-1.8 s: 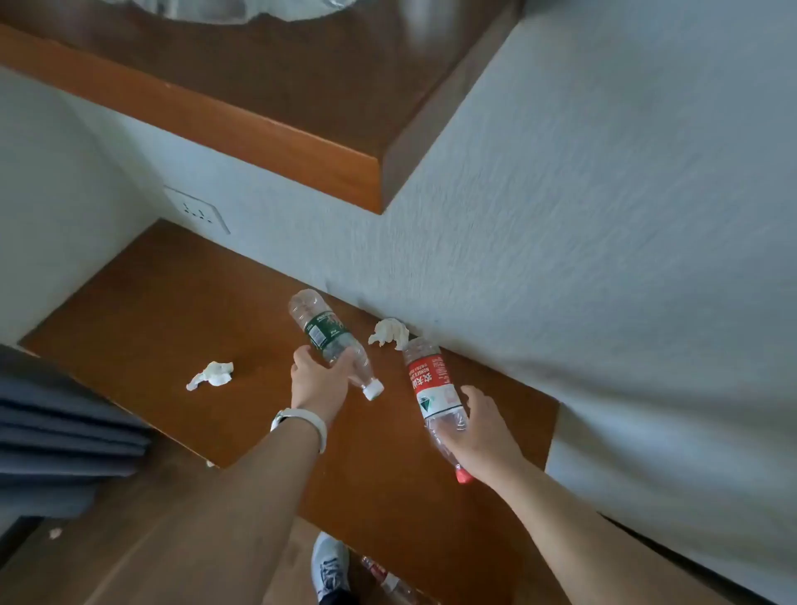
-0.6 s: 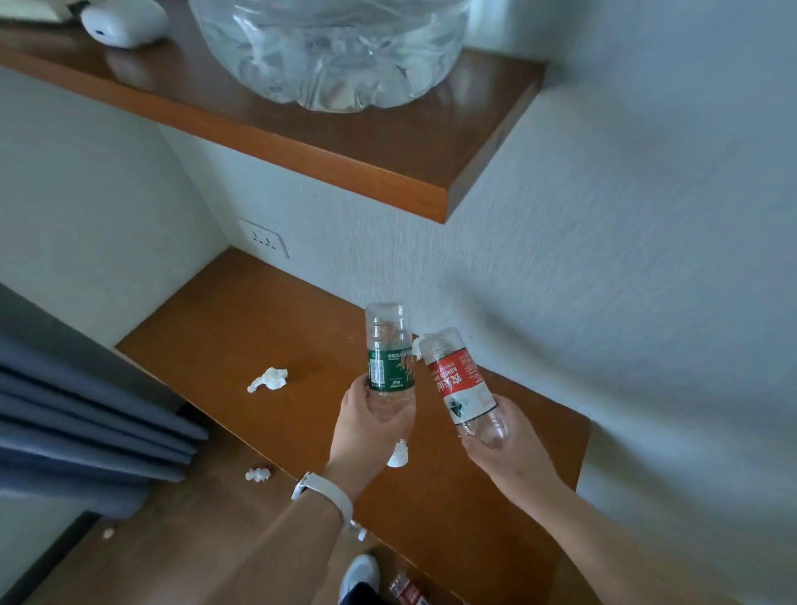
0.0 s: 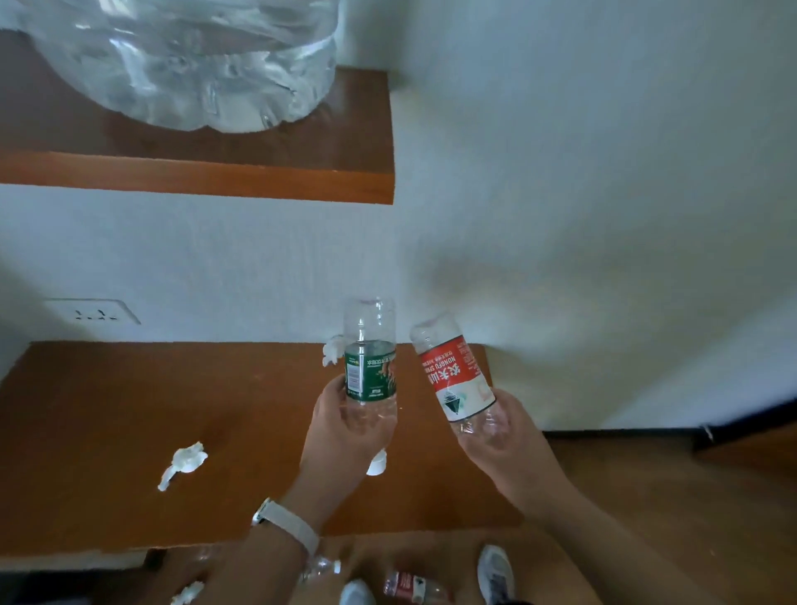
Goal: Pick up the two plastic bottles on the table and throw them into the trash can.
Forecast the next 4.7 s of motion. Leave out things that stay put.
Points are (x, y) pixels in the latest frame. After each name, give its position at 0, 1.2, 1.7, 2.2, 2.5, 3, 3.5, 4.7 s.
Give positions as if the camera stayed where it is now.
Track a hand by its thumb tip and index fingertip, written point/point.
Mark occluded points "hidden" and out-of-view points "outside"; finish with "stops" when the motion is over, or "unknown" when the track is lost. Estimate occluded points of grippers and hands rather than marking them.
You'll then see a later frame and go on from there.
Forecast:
clear plastic bottle with green label: (371, 374) outside outside outside outside outside outside outside
clear plastic bottle with red label: (458, 380) outside outside outside outside outside outside outside
left hand: (399, 418)/(358, 373) outside outside outside outside outside outside outside
right hand: (453, 430)/(472, 393) outside outside outside outside outside outside outside

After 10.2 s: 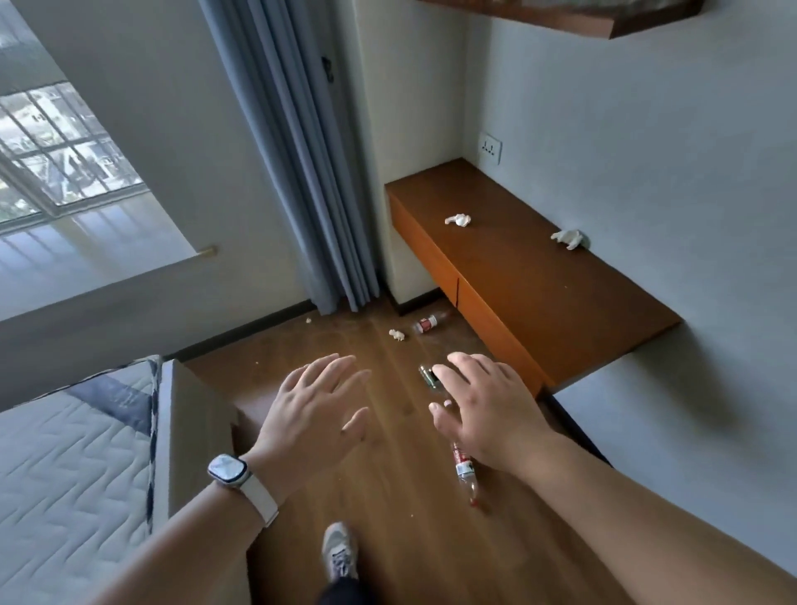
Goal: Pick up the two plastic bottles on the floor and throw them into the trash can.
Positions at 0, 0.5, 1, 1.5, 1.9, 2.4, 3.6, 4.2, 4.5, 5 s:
clear plastic bottle with green label: (432, 378) (432, 378) (432, 378) (432, 378) (432, 378) (435, 381) (402, 359) (444, 267) (505, 254) (612, 256)
clear plastic bottle with red label: (466, 472) (466, 472) (466, 472) (466, 472) (466, 472) (472, 482) (461, 403) (540, 337) (601, 334) (709, 385)
left hand: (364, 415)/(366, 376) (356, 296)/(365, 278) (366, 295)/(380, 284) (420, 368)/(428, 360) (430, 397)/(439, 387) (431, 392)/(446, 380) (401, 369)/(407, 347) (444, 283)/(442, 253) (505, 272)/(503, 236) (609, 280)/(618, 239)
right hand: (435, 403)/(441, 371) (402, 300)/(417, 285) (404, 301)/(422, 296) (443, 389)/(454, 387) (454, 440)/(466, 437) (453, 456)/(471, 446) (434, 378)/(457, 361) (497, 295)/(536, 274) (562, 292)/(606, 268) (665, 317)/(734, 299)

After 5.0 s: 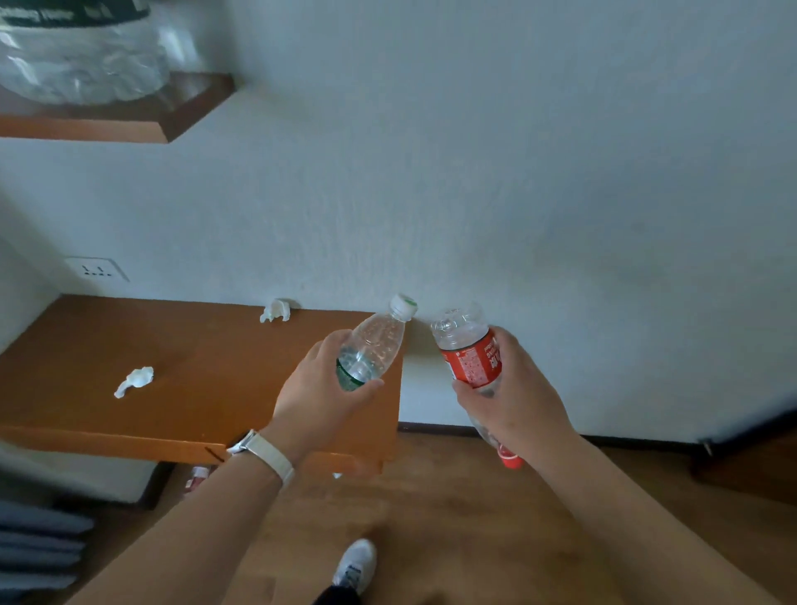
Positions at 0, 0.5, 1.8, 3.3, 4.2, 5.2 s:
clear plastic bottle with green label: (366, 355) (436, 294) outside outside hidden outside
clear plastic bottle with red label: (474, 368) (560, 353) outside hidden hidden outside
left hand: (384, 379)/(352, 331) (444, 323)/(434, 279) outside outside unknown
right hand: (454, 386)/(477, 336) (523, 347)/(575, 310) outside unknown

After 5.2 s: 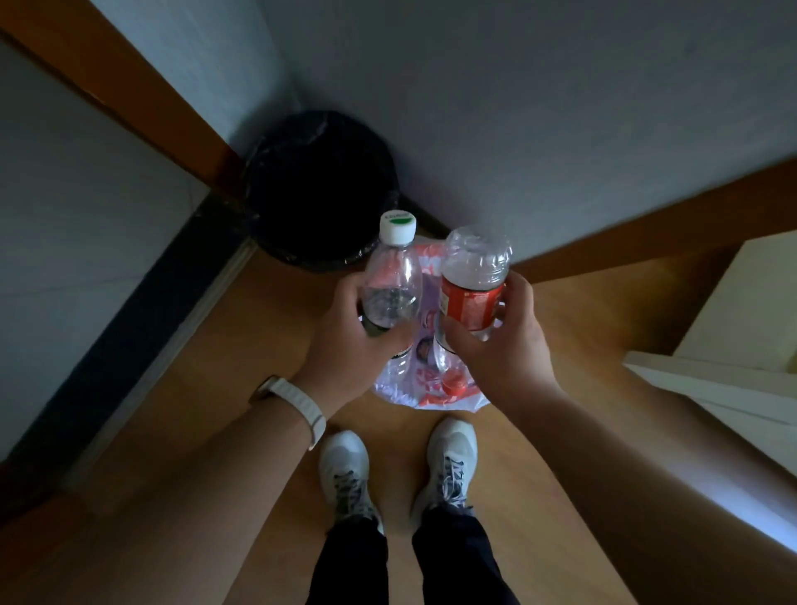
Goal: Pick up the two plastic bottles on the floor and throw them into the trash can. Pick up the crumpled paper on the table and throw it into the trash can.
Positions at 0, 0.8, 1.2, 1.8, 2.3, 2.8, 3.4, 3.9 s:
clear plastic bottle with green label: (391, 306) (413, 299) (413, 299) (413, 299) (413, 299) hidden hidden hidden
clear plastic bottle with red label: (470, 299) (440, 346) (440, 346) (440, 346) (440, 346) hidden hidden hidden
left hand: (420, 327)/(386, 281) (393, 325)/(389, 295) (384, 341)/(403, 254) unknown
right hand: (440, 319)/(489, 270) (469, 325)/(483, 297) (526, 359)/(541, 270) unknown

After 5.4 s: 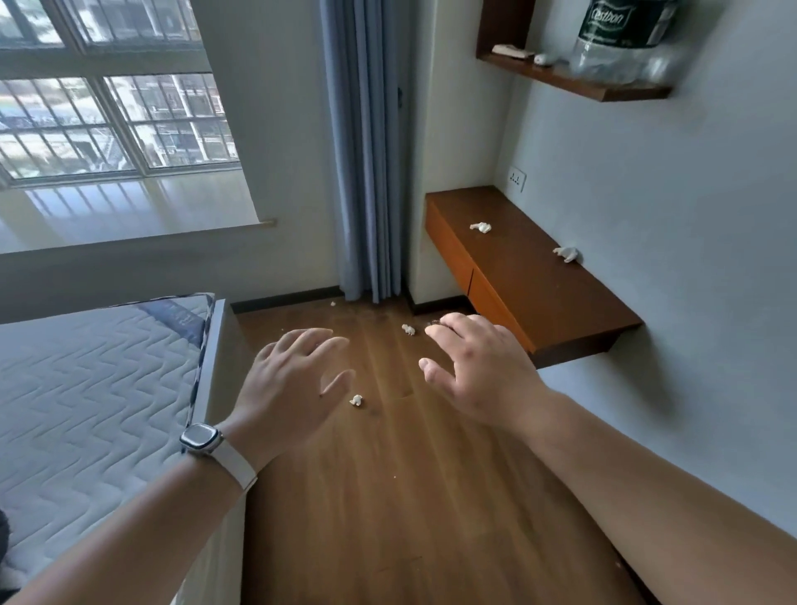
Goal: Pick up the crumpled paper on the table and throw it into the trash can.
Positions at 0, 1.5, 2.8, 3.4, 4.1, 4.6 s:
crumpled white tissue with twisted tail: (481, 227) (481, 227) (481, 227) (488, 239) (496, 225) (537, 224)
crumpled white tissue wad: (567, 253) (567, 253) (567, 253) (564, 251) (552, 243) (571, 239)
left hand: (349, 372)/(343, 345) (425, 202)/(428, 198) (493, 221)/(496, 216) (486, 234)/(492, 234) (495, 222)/(502, 220) (534, 222)/(543, 221)
right hand: (427, 357)/(432, 336) (465, 204)/(476, 205) (547, 235)/(557, 232) (558, 254)/(561, 250) (551, 242)/(552, 239) (568, 237)/(574, 232)

